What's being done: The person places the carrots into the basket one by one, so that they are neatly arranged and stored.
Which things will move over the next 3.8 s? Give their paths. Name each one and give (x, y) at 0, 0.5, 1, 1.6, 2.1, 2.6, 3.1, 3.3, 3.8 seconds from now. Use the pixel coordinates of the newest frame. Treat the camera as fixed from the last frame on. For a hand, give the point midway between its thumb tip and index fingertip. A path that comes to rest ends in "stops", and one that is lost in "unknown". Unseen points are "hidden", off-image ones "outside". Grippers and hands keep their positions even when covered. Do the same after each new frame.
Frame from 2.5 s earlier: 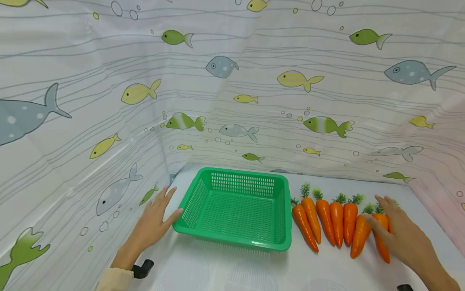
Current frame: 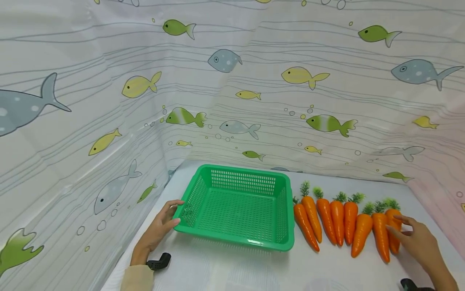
orange toy carrot: (394, 230) (394, 230) (394, 230) (394, 230) (396, 231) (402, 222) (389, 211) (378, 208) (349, 202)

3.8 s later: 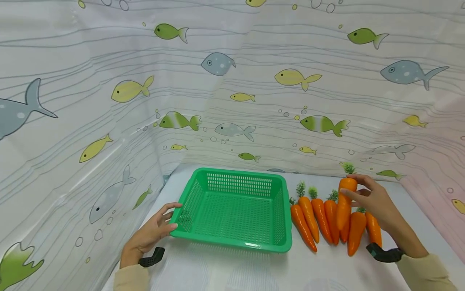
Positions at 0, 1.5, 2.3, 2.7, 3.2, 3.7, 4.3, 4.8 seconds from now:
orange toy carrot: (344, 201) (264, 199) (229, 204) (216, 207) (206, 211) (201, 214) stops
right hand: (343, 184) (257, 182) (221, 188) (210, 192) (199, 198) (200, 201) (214, 177) (259, 170)

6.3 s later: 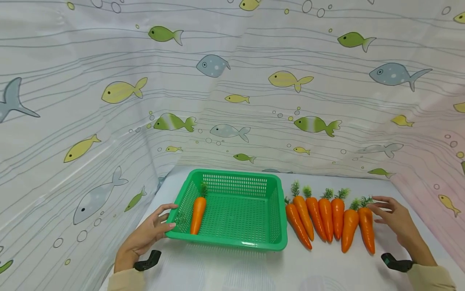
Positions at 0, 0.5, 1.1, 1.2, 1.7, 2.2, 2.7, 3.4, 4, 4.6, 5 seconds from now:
orange toy carrot: (367, 229) (367, 229) (367, 229) (367, 229) (367, 229) (368, 230) (372, 226) (365, 207) (345, 199) (321, 194) (307, 193)
right hand: (370, 202) (372, 205) (363, 205) (361, 205) (358, 208) (358, 212) (369, 209) (364, 193) (344, 183) (320, 177) (304, 175)

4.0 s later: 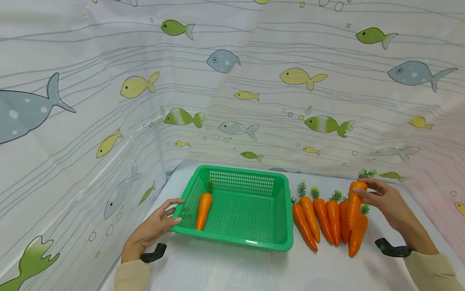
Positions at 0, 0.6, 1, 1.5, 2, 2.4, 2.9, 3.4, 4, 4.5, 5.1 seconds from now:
orange toy carrot: (355, 204) (330, 197) (315, 195) (292, 194) (268, 197) (247, 199) (229, 207) (221, 207) (215, 211) stops
right hand: (354, 187) (329, 179) (313, 177) (288, 177) (262, 180) (241, 184) (222, 191) (214, 193) (212, 199) (216, 194) (237, 174)

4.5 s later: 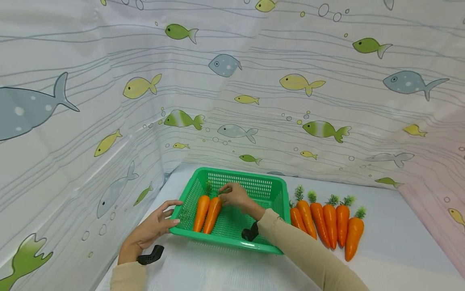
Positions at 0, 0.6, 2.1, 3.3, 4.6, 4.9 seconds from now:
right hand: (214, 196) (236, 176) (343, 203) (357, 219) (350, 221) (355, 217)

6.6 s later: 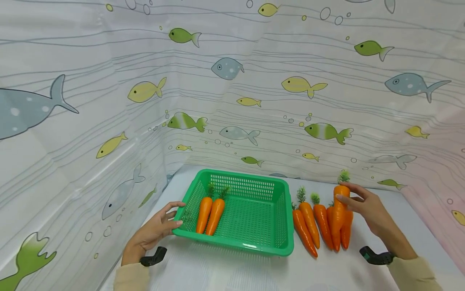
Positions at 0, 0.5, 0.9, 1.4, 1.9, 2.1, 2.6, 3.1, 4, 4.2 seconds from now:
orange toy carrot: (339, 209) (325, 203) (313, 200) (300, 200) (283, 201) (278, 202) (261, 204) (249, 205) (229, 215) (227, 218)
right hand: (337, 190) (323, 185) (311, 183) (295, 183) (277, 184) (270, 185) (253, 187) (241, 190) (225, 200) (226, 206)

